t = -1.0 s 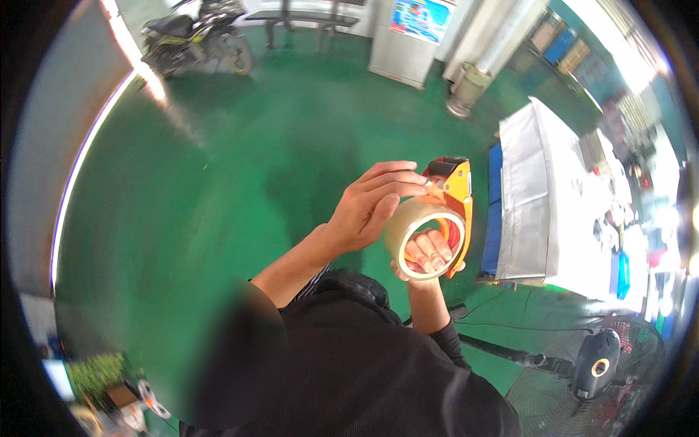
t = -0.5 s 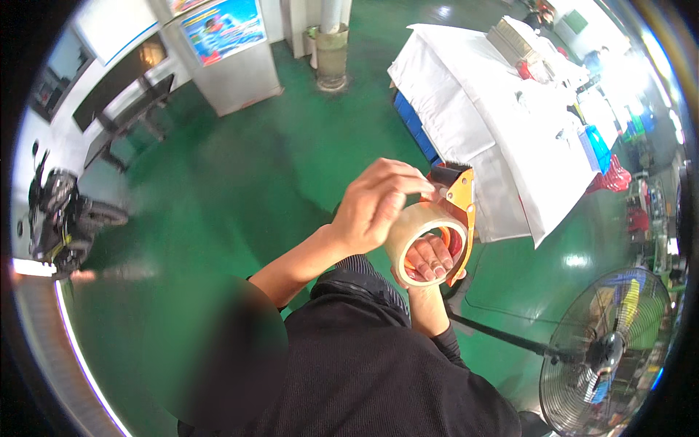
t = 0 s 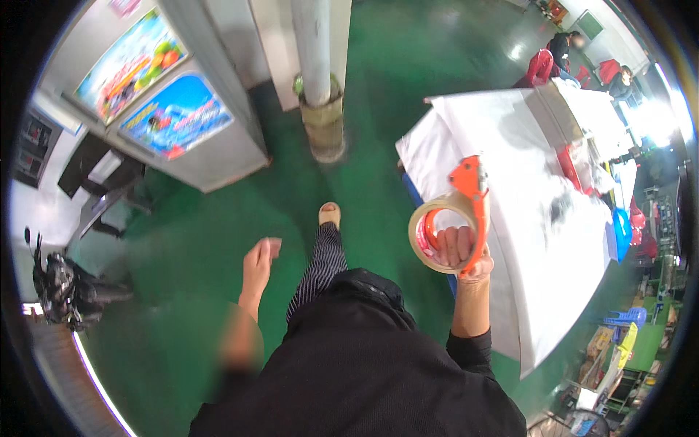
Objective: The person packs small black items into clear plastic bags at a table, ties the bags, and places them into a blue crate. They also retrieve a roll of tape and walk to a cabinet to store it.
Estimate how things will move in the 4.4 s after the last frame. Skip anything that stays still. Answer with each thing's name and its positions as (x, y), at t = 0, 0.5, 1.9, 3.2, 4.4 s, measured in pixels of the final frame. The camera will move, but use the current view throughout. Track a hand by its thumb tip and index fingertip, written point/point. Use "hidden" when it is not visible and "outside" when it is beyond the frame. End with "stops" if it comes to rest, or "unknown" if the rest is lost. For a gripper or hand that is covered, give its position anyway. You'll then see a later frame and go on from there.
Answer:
orange tape dispenser with tape roll: (457, 216) (433, 1) outside outside outside
left hand: (271, 242)/(282, 244) (382, 26)/(386, 28) outside outside outside
right hand: (478, 272)/(469, 260) (433, 17)/(431, 19) outside outside outside

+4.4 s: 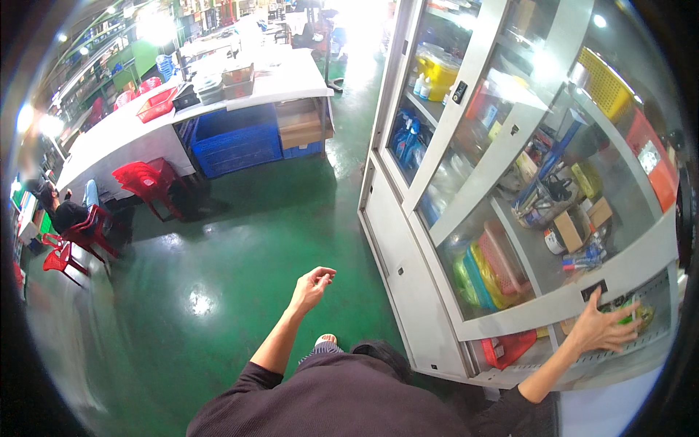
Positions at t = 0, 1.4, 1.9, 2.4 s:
gray-framed sliding glass cabinet door: (546, 213) (501, 240) stops
left hand: (327, 275)/(331, 272) (237, 351)/(239, 352) (177, 368)/(180, 367) (112, 313)/(114, 312)

